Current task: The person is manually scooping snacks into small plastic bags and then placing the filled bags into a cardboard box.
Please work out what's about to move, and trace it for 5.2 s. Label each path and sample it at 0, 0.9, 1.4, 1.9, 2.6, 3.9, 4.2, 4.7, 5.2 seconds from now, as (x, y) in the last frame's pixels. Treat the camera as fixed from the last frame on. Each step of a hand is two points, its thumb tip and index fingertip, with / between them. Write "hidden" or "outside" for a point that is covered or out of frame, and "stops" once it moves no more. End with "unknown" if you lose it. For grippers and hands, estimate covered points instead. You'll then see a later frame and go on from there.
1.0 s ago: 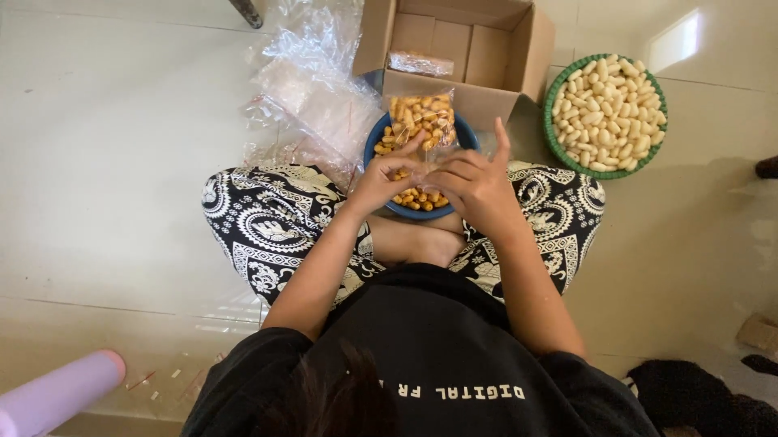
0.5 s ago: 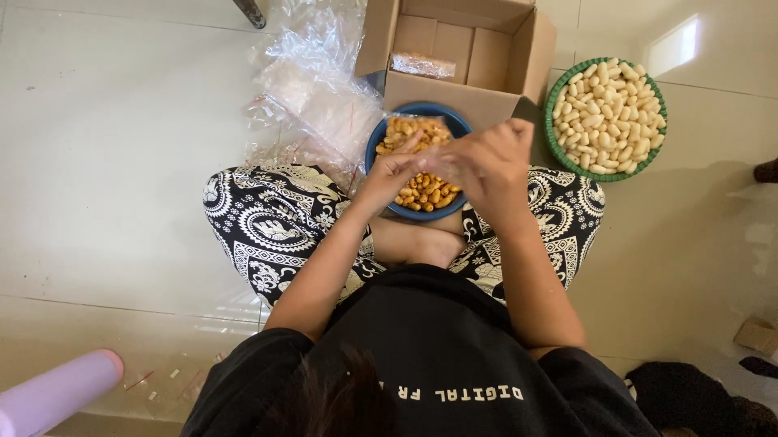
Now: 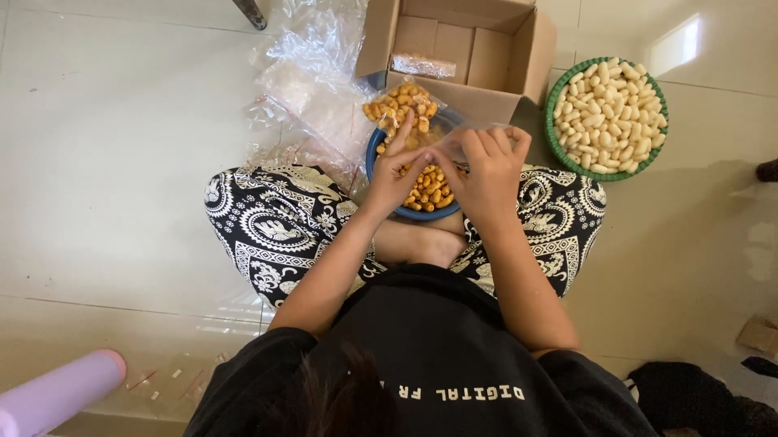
clear plastic bag of orange snacks: (411, 119) (430, 140) (443, 129) (437, 123) (437, 125) (432, 131) (431, 133) (432, 146) (436, 143)
left hand: (429, 152)/(437, 141) (415, 159)/(424, 141) (416, 130)/(428, 137) (443, 155)/(439, 134) (442, 130)/(439, 122) (409, 146)/(417, 159) (420, 170)/(426, 165) (414, 132)/(420, 147) (430, 163)/(408, 100)
right hand: (434, 145)/(457, 143) (455, 150)/(446, 148) (438, 151)/(442, 133) (446, 136)/(446, 132) (441, 147)/(440, 140) (456, 149)/(448, 156) (460, 152)/(458, 173) (465, 137)/(486, 129) (469, 140)/(465, 141)

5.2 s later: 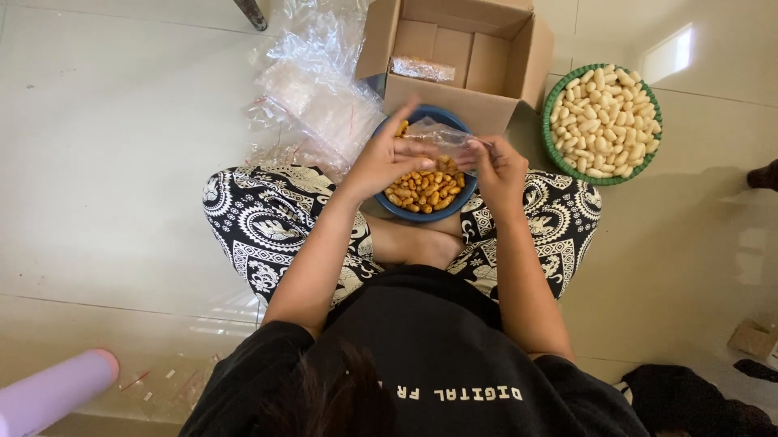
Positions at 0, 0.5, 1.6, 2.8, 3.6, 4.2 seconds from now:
clear plastic bag of orange snacks: (438, 143) (434, 145) (446, 116) (433, 148) (438, 125) (427, 183)
left hand: (432, 163)/(411, 100) (423, 156)/(413, 154) (416, 133)/(407, 152) (419, 156)/(417, 130) (412, 147)/(394, 123) (401, 164)/(398, 177)
right hand: (471, 140)/(466, 141) (453, 157)/(462, 156) (472, 132)/(476, 139) (464, 154)/(466, 141) (458, 159)/(477, 132) (460, 165)/(454, 154)

